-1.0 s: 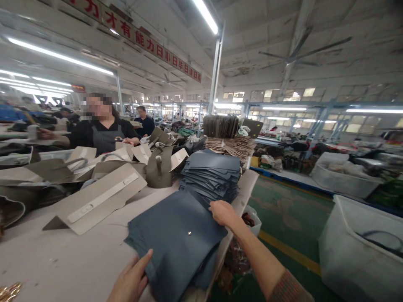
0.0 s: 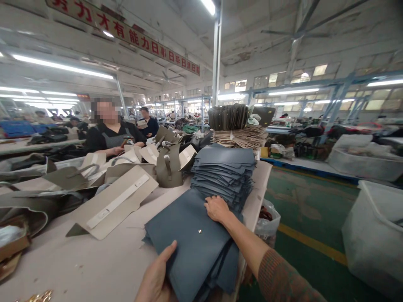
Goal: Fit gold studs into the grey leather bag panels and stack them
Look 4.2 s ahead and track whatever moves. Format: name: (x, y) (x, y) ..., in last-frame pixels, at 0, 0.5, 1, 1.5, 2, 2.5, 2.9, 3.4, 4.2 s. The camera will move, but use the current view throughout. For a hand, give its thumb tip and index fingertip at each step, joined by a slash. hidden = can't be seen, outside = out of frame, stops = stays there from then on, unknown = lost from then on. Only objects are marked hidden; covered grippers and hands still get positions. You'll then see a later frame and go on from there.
bundle of grey leather panels: (190, 239) (186, 240) (188, 240) (173, 264) (188, 247) (199, 236) (171, 220) (164, 259) (160, 267)
right hand: (204, 204)/(206, 202) (203, 208)/(205, 203) (201, 203)/(207, 200) (196, 217)/(203, 214) (205, 208)/(211, 209) (202, 212)/(207, 211) (210, 210)/(209, 191) (191, 243)/(187, 220) (191, 242)/(192, 234)

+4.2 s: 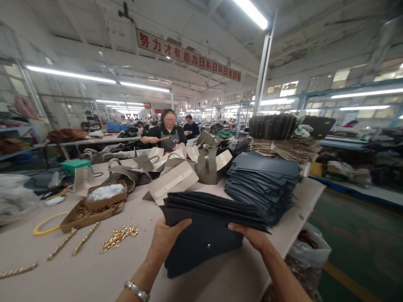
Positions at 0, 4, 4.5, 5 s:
bundle of grey leather panels: (208, 231) (258, 154) (257, 162) (254, 163)
right hand: (230, 224)/(229, 220) (282, 150)/(291, 159) (268, 150)/(264, 155) (255, 145)/(255, 152)

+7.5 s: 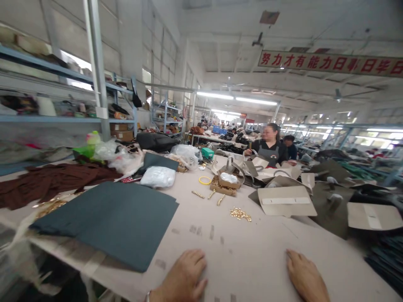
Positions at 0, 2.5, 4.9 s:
grey leather panel: (112, 218) (112, 218) (141, 242)
strip of gold studs: (198, 195) (199, 238) outside
left hand: (203, 280)/(207, 264) (206, 220)/(210, 221) (112, 285)/(114, 288)
right hand: (286, 254)/(282, 252) (256, 272)/(252, 269) (147, 246)/(142, 254)

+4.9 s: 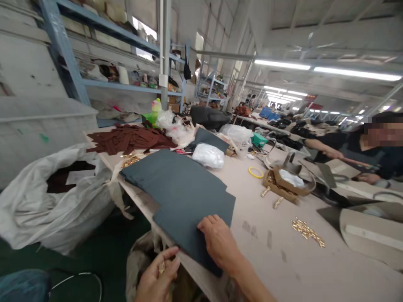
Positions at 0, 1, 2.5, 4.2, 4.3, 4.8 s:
grey leather panel: (192, 216) (242, 244) hidden (278, 244) (276, 240) (289, 243)
right hand: (204, 229)/(199, 234) (223, 261)/(224, 265) (305, 234)/(307, 235) (255, 273)/(255, 272) (255, 273)/(256, 272) (255, 268)/(256, 258)

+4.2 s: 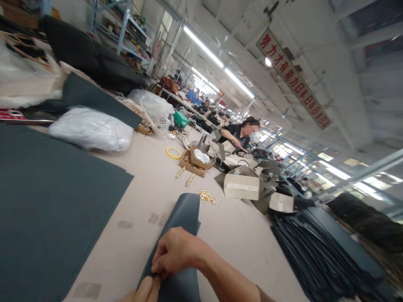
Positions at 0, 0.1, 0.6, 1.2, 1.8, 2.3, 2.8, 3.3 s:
grey leather panel: (178, 243) (177, 239) (191, 232) (263, 256) (249, 281) stops
grey leather panel: (50, 210) (50, 210) (50, 210) (50, 210) (50, 210) outside outside outside
right hand: (157, 274)/(156, 275) (157, 274)/(157, 274) (158, 268)/(162, 253) (283, 250)/(281, 234) outside (54, 255)/(38, 261) outside (96, 293)/(105, 286)

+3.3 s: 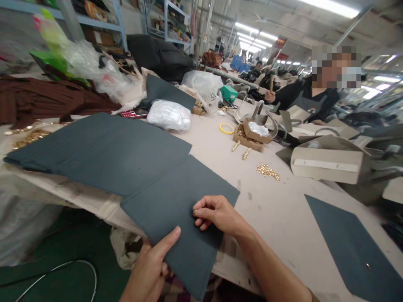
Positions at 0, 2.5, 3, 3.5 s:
right hand: (192, 213)/(195, 213) (264, 188)/(258, 184) (266, 180)/(263, 176) (288, 175)/(286, 175)

